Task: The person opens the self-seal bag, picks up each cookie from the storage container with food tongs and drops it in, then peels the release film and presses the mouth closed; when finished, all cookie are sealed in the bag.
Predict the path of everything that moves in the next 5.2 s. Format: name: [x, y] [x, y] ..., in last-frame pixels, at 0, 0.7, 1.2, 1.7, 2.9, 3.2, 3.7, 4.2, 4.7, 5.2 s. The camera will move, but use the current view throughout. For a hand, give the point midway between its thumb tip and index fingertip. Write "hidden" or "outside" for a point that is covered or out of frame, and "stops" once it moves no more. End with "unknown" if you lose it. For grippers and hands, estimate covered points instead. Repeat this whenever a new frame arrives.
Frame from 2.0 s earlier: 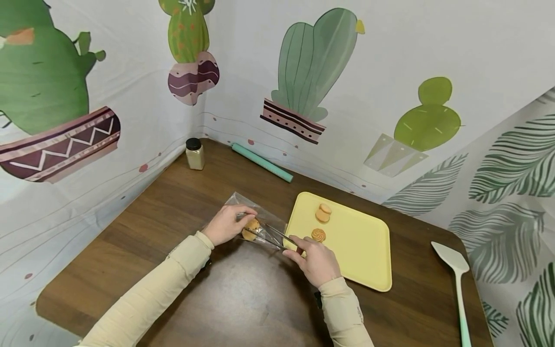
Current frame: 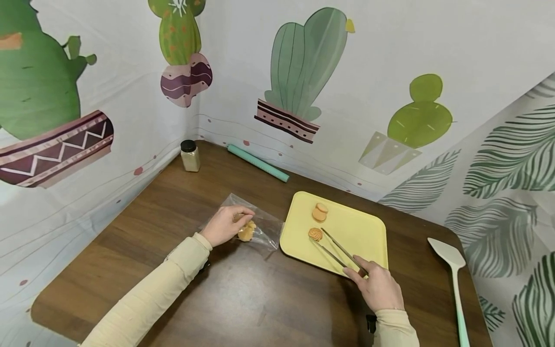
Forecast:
metal food tongs: [338, 253] [338, 253] [337, 252] [337, 252] [337, 252] [337, 250] [331, 247] [322, 247] [304, 249] [293, 245]
round golden cookie: [315, 234] [315, 234] [315, 234] [315, 234] [315, 233] [314, 231] [308, 228] [296, 226] [276, 231] [266, 229]
right hand: [351, 263] [349, 262] [349, 262] [349, 262] [349, 262] [349, 260] [342, 258] [333, 259] [316, 260] [304, 253]

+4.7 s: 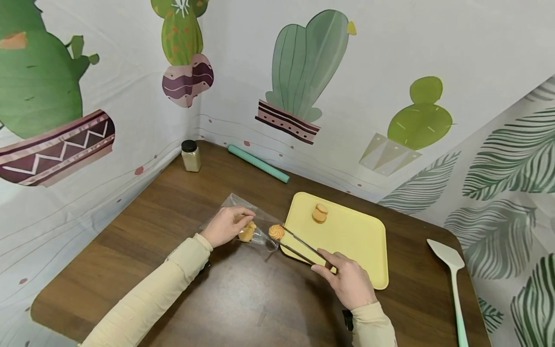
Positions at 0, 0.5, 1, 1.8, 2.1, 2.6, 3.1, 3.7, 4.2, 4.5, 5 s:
metal food tongs: [304, 250] [293, 245] [287, 243] [286, 243] [289, 244] [300, 249] [320, 249] [334, 235] [340, 228] [343, 226] [339, 227]
round golden cookie: [276, 231] [266, 230] [261, 229] [259, 231] [262, 226] stops
right hand: [316, 260] [304, 254] [298, 251] [297, 251] [301, 252] [311, 260] [333, 260] [344, 246] [349, 239] [356, 240] [348, 240]

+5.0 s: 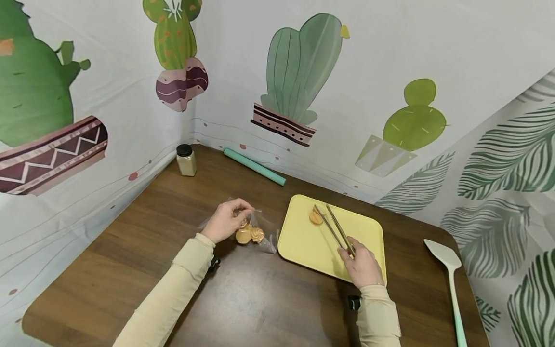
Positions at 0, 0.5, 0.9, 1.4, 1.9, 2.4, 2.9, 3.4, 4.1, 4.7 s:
metal food tongs: [336, 229] [335, 230] [334, 230] [334, 231] [334, 231] [338, 230] [326, 232] [313, 238] [298, 244] [289, 243]
round golden cookie: [319, 210] [319, 210] [319, 210] [319, 210] [320, 211] [322, 207] [303, 205] [287, 214] [271, 224] [261, 224]
right hand: [345, 242] [345, 243] [345, 243] [345, 243] [345, 243] [348, 242] [337, 245] [326, 251] [311, 256] [301, 254]

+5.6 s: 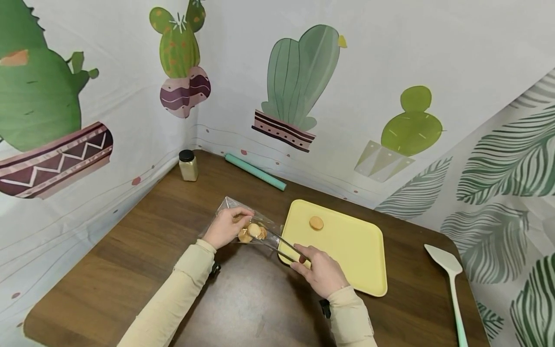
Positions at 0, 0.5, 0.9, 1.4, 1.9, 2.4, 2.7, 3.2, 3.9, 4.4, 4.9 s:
metal food tongs: [283, 247] [306, 252] [332, 247] [334, 243] [334, 243] [336, 243] [335, 241] [326, 243] [309, 250] [294, 247] [289, 246]
round golden cookie: [317, 223] [317, 223] [317, 223] [317, 223] [317, 223] [316, 220] [311, 217] [299, 221] [281, 230] [266, 230] [261, 230]
right hand: [294, 256] [321, 266] [343, 257] [344, 254] [345, 253] [345, 251] [343, 251] [335, 255] [322, 261] [306, 259] [301, 257]

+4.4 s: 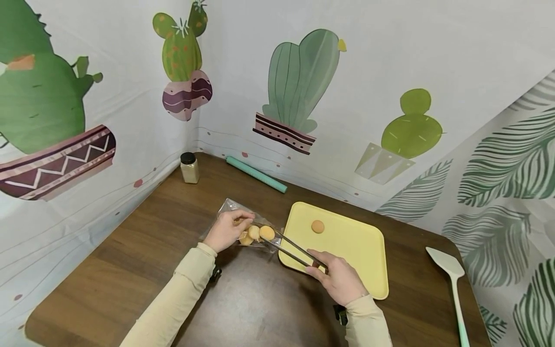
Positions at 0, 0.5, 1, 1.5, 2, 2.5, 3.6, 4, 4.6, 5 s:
metal food tongs: [295, 250] [290, 248] [286, 245] [280, 242] [276, 240] [277, 242] [319, 252] [331, 249] [335, 246] [335, 246]
round golden cookie: [267, 232] [262, 232] [260, 228] [256, 227] [252, 225] [256, 230] stops
right hand: [306, 262] [302, 259] [299, 254] [291, 250] [286, 248] [288, 250] [332, 266] [340, 258] [345, 257] [346, 257]

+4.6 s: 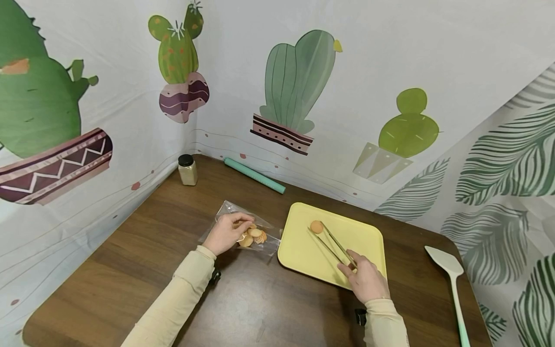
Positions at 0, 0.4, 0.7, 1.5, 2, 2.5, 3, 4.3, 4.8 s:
metal food tongs: [334, 247] [334, 246] [335, 246] [336, 247] [329, 244] [305, 255] [292, 252] [279, 247] [278, 247]
round golden cookie: [317, 227] [317, 227] [317, 227] [317, 226] [306, 222] [278, 233] [264, 235] [251, 232] [248, 234]
right hand: [344, 257] [345, 257] [345, 257] [347, 257] [338, 255] [318, 266] [305, 264] [289, 255] [288, 255]

